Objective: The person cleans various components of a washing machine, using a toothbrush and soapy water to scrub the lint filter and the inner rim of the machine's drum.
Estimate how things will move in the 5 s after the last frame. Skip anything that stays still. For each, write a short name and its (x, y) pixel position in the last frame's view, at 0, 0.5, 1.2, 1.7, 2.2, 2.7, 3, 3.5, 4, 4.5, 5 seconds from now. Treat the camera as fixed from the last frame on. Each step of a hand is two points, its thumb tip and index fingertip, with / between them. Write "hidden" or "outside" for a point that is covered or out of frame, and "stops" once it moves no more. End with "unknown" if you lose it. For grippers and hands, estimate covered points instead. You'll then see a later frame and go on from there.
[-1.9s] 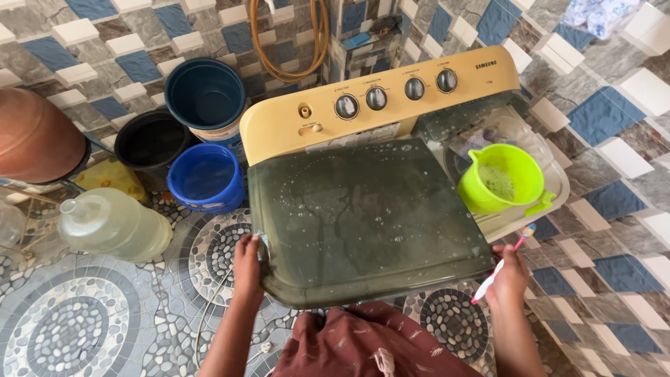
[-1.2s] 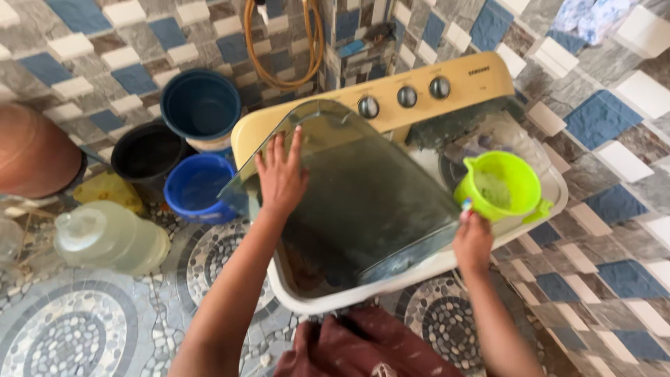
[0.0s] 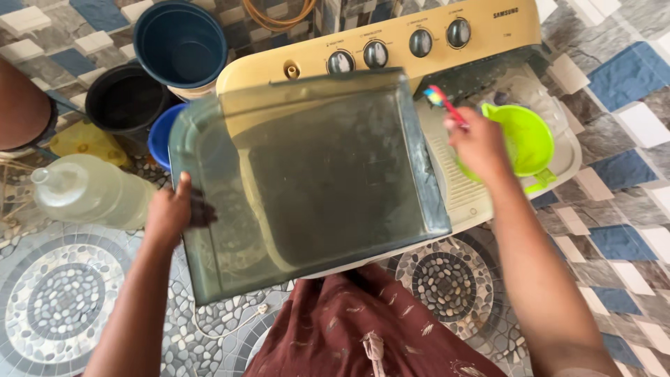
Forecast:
translucent dark green washing machine lid: (309, 183) (336, 224) (354, 199) (350, 197) (361, 194) (362, 195) (362, 194) (365, 191) (366, 193) (374, 193) (374, 194)
pink and white toothbrush: (456, 115) (570, 124) (512, 154) (417, 160) (373, 192) (328, 186) (339, 190) (311, 179) (362, 166) (278, 118) (293, 114)
left hand: (185, 175)/(198, 196) (229, 209)/(222, 226) (250, 213)/(256, 213) (256, 207)/(263, 205) (253, 208)/(253, 206) (257, 211)/(259, 206) (259, 211)/(260, 205) (259, 210)/(265, 204) (268, 219)/(265, 203) (277, 223)/(268, 204) (278, 219)/(269, 203)
right hand: (446, 123)/(450, 118) (558, 128)/(563, 134) (488, 153)/(491, 157) (400, 155)/(393, 152) (357, 179)/(347, 181) (325, 197)/(302, 184) (328, 197)/(299, 192) (298, 178)/(270, 165) (355, 153)/(353, 148) (267, 149)/(269, 148) (275, 137)/(274, 136)

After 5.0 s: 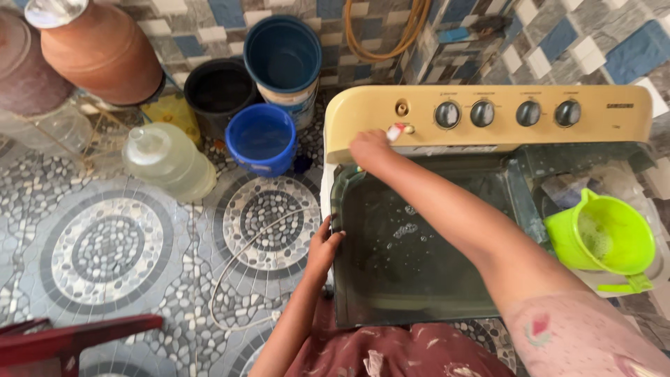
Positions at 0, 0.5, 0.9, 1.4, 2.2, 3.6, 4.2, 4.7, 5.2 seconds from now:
translucent dark green washing machine lid: (442, 239) (437, 238) (414, 248) (418, 249) (414, 245) (410, 246) (416, 216) (441, 215) (469, 215)
pink and white toothbrush: (383, 141) (452, 213) (471, 203) (492, 209) (494, 207) (517, 283) (519, 258) (537, 295) (473, 303)
left hand: (342, 234)/(334, 215) (348, 171)/(346, 166) (331, 177)/(343, 167) (332, 180)/(344, 171) (329, 180)/(343, 170) (328, 179)/(340, 168) (322, 157)/(343, 137) (346, 157)/(373, 132) (365, 156)/(395, 129)
right hand: (359, 157)/(358, 155) (453, 223)/(456, 218) (467, 208)/(471, 188) (483, 219)/(494, 193) (494, 209)/(497, 197) (516, 276)/(512, 285) (522, 270)/(516, 247) (536, 301)/(520, 289) (483, 308)/(460, 295)

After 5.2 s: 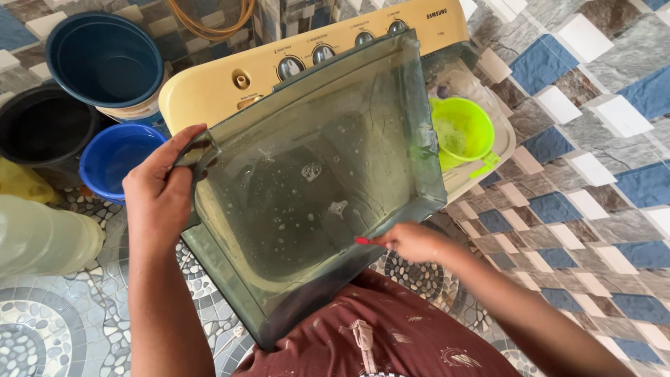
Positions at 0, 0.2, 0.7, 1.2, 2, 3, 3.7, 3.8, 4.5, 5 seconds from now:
translucent dark green washing machine lid: (319, 180) (318, 179) (318, 178) (317, 180) (290, 191) (328, 198) (356, 203) (357, 203) (354, 213) (352, 200)
pink and white toothbrush: (387, 242) (437, 205) (442, 199) (397, 244) (377, 252) (403, 214) (404, 210) (386, 221) (381, 207) (393, 205)
left hand: (180, 169)/(198, 127) (179, 167)/(198, 123) (186, 173)/(204, 123) (175, 173)/(194, 125) (139, 218)/(158, 185) (164, 230)/(183, 181) (183, 221)/(200, 180) (187, 222)/(200, 181) (198, 222)/(207, 186) (197, 205)/(209, 167)
right hand: (396, 243)/(375, 240) (435, 209)/(424, 206) (449, 204)/(441, 203) (415, 256)/(398, 248) (376, 259)/(374, 256) (401, 219)/(395, 196) (400, 202)/(391, 193) (383, 213)/(373, 203) (380, 205)/(373, 201) (388, 205)/(384, 199)

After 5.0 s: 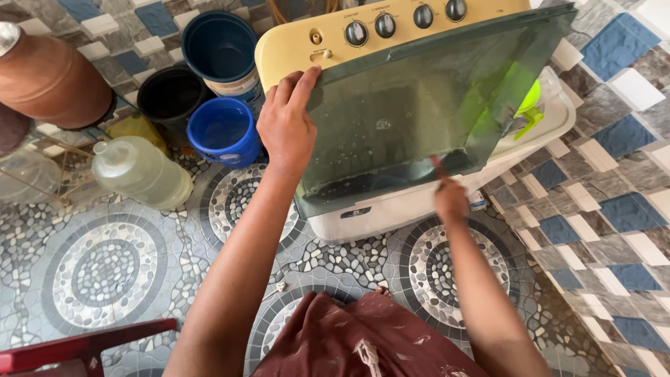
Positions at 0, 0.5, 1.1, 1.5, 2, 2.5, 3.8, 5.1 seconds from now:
translucent dark green washing machine lid: (417, 113) (413, 115) (414, 110) (403, 117) (407, 115) (412, 106) (402, 109) (387, 118)
pink and white toothbrush: (444, 183) (348, 219) (344, 218) (326, 216) (316, 222) (346, 134) (359, 191) (410, 126)
left hand: (296, 106)/(315, 67) (294, 101)/(311, 64) (297, 99)/(313, 60) (295, 101)/(309, 62) (303, 101)/(316, 59) (294, 78)/(310, 47) (284, 87)/(299, 61) (276, 94)/(286, 74)
right hand: (439, 183)/(435, 178) (348, 228)/(341, 218) (343, 223)/(341, 229) (326, 219)/(323, 214) (320, 228)/(310, 204) (336, 141)/(331, 138) (357, 196)/(349, 196) (411, 130)/(406, 129)

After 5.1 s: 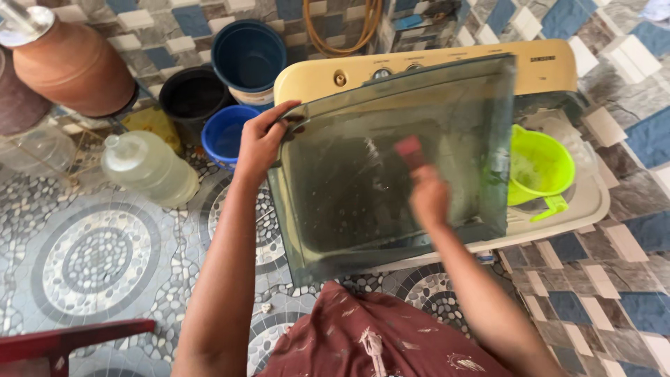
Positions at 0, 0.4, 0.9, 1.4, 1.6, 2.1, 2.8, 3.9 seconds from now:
translucent dark green washing machine lid: (393, 168) (376, 185) (375, 213) (376, 216) (374, 227) (370, 224) stops
pink and white toothbrush: (419, 173) (360, 180) (372, 185) (384, 168) (434, 164) (434, 167) (400, 211) (434, 221)
left hand: (285, 123)/(299, 105) (271, 144)/(284, 128) (271, 178)/(281, 163) (271, 181)/(280, 166) (275, 177)/(287, 165) (274, 174)/(287, 162) (275, 169)/(286, 158) (274, 167)/(285, 156)
right hand: (419, 177)/(415, 175) (367, 186)/(351, 171) (377, 190)/(365, 183) (389, 176)/(368, 152) (430, 166)/(426, 141) (432, 168)/(431, 145) (403, 207)/(405, 210) (423, 220)/(426, 229)

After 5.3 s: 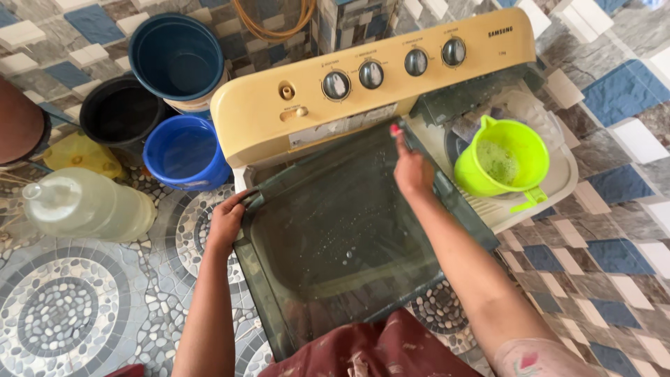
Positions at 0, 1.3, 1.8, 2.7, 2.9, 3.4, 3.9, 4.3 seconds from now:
translucent dark green washing machine lid: (354, 239) (360, 240) (367, 234) (366, 241) (364, 239) (353, 232) (340, 239) (297, 201)
pink and white toothbrush: (405, 155) (413, 154) (297, 210) (390, 173) (414, 196) (498, 204) (452, 200) (437, 198)
left hand: (243, 206)/(252, 192) (246, 207)/(256, 192) (249, 205)/(259, 191) (249, 207)/(259, 193) (251, 202)/(259, 187) (251, 201)/(260, 187) (225, 168)/(236, 156) (77, 227)/(139, 179)
right hand: (403, 159)/(399, 131) (408, 159)/(411, 131) (291, 206)/(283, 199) (383, 162)/(380, 141) (399, 177)/(397, 165) (471, 204)/(471, 199) (441, 207)/(456, 209) (424, 202)/(434, 213)

